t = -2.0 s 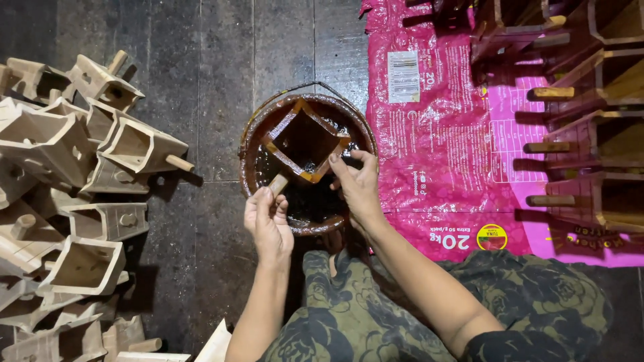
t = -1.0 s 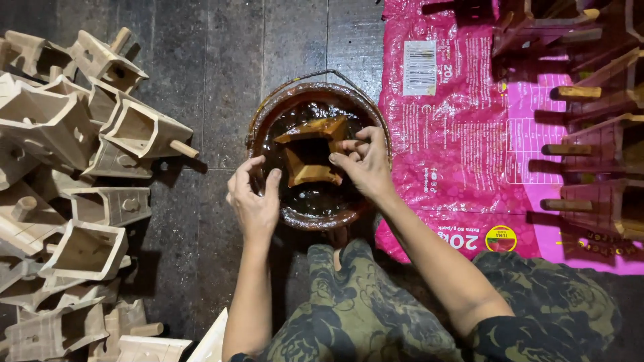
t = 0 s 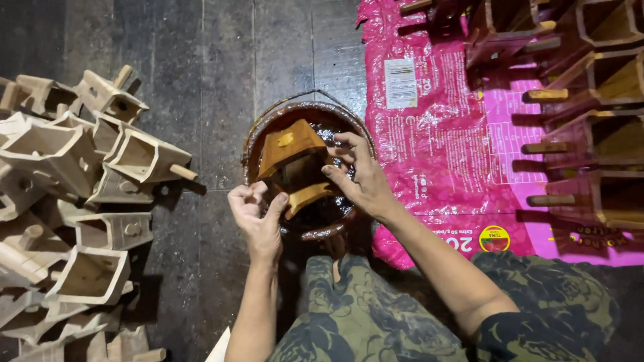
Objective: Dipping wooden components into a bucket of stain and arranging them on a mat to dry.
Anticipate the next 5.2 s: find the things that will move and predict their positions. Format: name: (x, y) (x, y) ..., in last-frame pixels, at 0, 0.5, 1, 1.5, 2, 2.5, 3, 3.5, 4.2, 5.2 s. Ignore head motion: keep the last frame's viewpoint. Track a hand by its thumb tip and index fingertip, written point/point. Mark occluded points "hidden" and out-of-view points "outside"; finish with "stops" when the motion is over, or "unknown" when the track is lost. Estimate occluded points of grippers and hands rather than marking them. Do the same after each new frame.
tapered hollow wooden box with peg: (298, 168) (291, 152) (305, 167) (304, 158) (307, 164) (312, 176) (311, 163) stops
left hand: (280, 194)/(249, 194) (289, 203)/(247, 190) (299, 198)/(266, 189) (302, 211)/(259, 196) (300, 212)/(268, 194) (299, 206)/(268, 194) (298, 206)/(268, 193) (306, 202)/(272, 191) (311, 202)/(276, 194) (311, 207)/(276, 202)
right hand: (325, 168)/(337, 137) (331, 165)/(352, 137) (332, 163)/(352, 146) (337, 176)/(363, 155) (342, 178)/(357, 160) (336, 172)/(354, 155) (341, 172)/(351, 157) (342, 170)/(361, 149) (343, 168)/(359, 151) (341, 175)/(360, 159)

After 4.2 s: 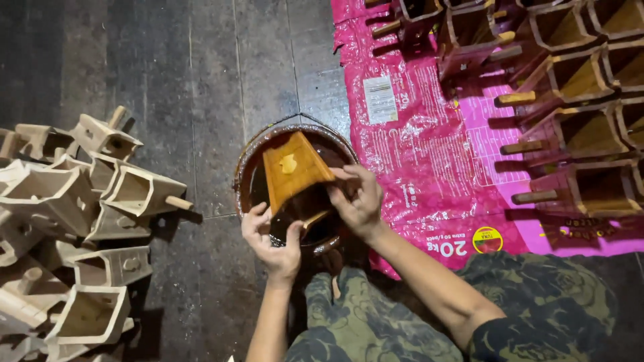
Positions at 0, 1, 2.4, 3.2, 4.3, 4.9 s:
tapered hollow wooden box with peg: (298, 178) (295, 178) (296, 183) (303, 193) (270, 188) (381, 141)
left hand: (301, 218)/(267, 213) (301, 222)/(267, 221) (307, 201)/(277, 186) (271, 201)/(233, 177) (275, 228)/(226, 233) (316, 168)/(291, 139)
right hand: (327, 183)/(341, 166) (327, 189)/(343, 173) (321, 190)/(329, 150) (323, 177)/(306, 141) (311, 186)/(325, 142) (392, 149)/(417, 127)

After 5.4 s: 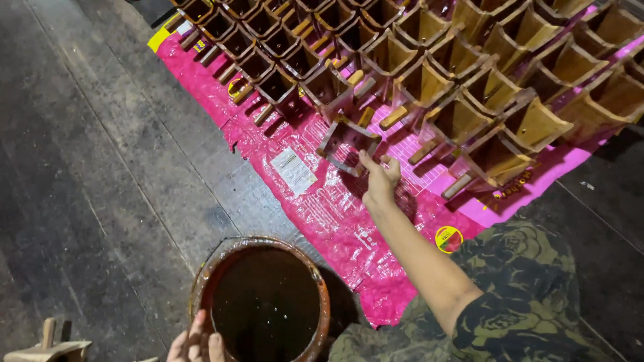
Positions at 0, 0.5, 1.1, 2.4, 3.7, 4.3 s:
tapered hollow wooden box with peg: (349, 145) (354, 121) (357, 124) (347, 132) stops
tapered hollow wooden box with peg: outside outside outside (171, 342) (261, 289) (257, 295)
left hand: (214, 338)/(200, 339) (218, 335)/(197, 331) (207, 338)/(181, 340) outside outside outside
right hand: (361, 154)/(379, 158) (367, 131)/(381, 143) (372, 124)/(380, 139) (281, 306)/(273, 283) (275, 301)/(271, 296) (252, 310)/(252, 305)

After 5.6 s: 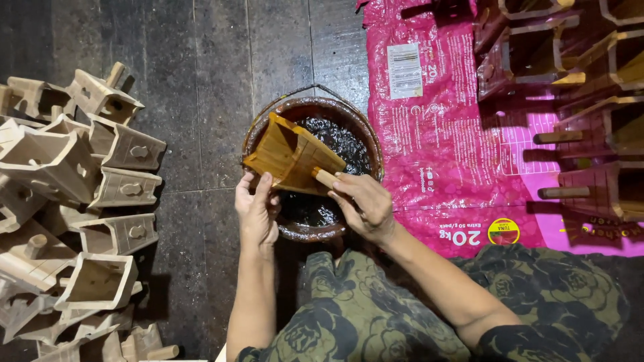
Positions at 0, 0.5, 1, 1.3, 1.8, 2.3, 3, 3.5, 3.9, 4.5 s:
tapered hollow wooden box with peg: (292, 156) (302, 157) (312, 162) (305, 169) (293, 167) (262, 154) (297, 167) stops
left hand: (268, 172)/(253, 172) (296, 177)/(263, 175) (300, 184)/(269, 181) (290, 195)/(257, 193) (284, 201)/(239, 200) (268, 232)/(199, 228) (294, 224)/(248, 203) (290, 219)/(250, 208) (295, 214)/(259, 201) (296, 218)/(249, 205)
right hand: (334, 194)/(334, 188) (349, 181)/(351, 170) (356, 166)/(357, 157) (332, 163)/(342, 133) (321, 156)/(325, 124) (325, 180)/(345, 127) (341, 189)/(351, 166) (345, 196)/(356, 178) (332, 178)/(346, 166) (342, 189)/(354, 176)

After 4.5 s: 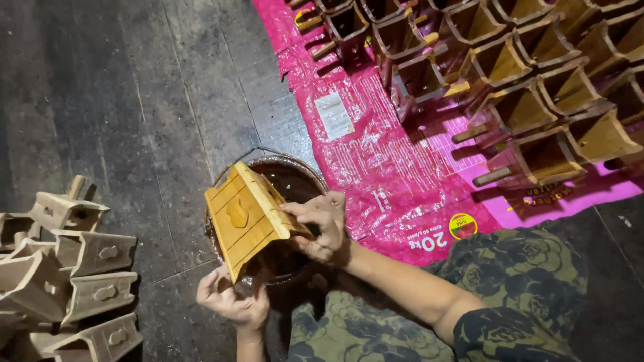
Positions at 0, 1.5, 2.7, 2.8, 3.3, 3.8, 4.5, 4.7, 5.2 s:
tapered hollow wooden box with peg: (252, 221) (251, 228) (258, 220) (257, 221) (268, 222) (263, 217) (243, 221) (263, 228) (256, 228)
left hand: (263, 271)/(215, 271) (256, 267)/(219, 268) (265, 235)/(229, 214) (269, 234)/(234, 213) (216, 247)/(183, 236) (283, 248)/(232, 251) (251, 259)/(197, 274) (260, 255)/(220, 261) (265, 269)/(213, 271)
right hand: (290, 230)/(296, 217) (275, 221)/(283, 202) (252, 220)/(230, 204) (245, 216)/(225, 204) (278, 203)/(259, 173) (295, 205)/(301, 177) (279, 219)/(283, 174) (286, 216)/(297, 183) (290, 232)/(304, 202)

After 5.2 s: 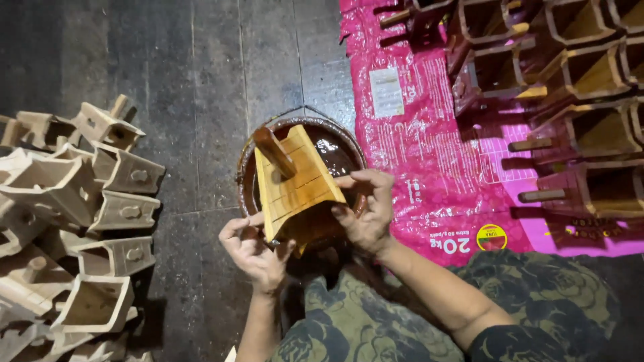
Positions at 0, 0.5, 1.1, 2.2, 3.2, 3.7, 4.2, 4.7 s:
tapered hollow wooden box with peg: (297, 186) (299, 196) (469, 149) (511, 123) (469, 138) stops
tapered hollow wooden box with peg: (95, 305) (95, 305) (95, 305) (95, 305) (95, 305) (95, 305) (144, 294) (283, 218)
left hand: (294, 228)/(243, 217) (280, 220)/(248, 213) (288, 233)/(248, 205) (286, 233)/(249, 208) (221, 224)/(184, 225) (94, 308)/(50, 329) (120, 330)/(99, 316) (258, 206)/(274, 194)
right hand: (328, 199)/(349, 173) (318, 193)/(332, 162) (486, 161)/(500, 171) (512, 143)/(504, 162) (519, 155)/(541, 173) unknown

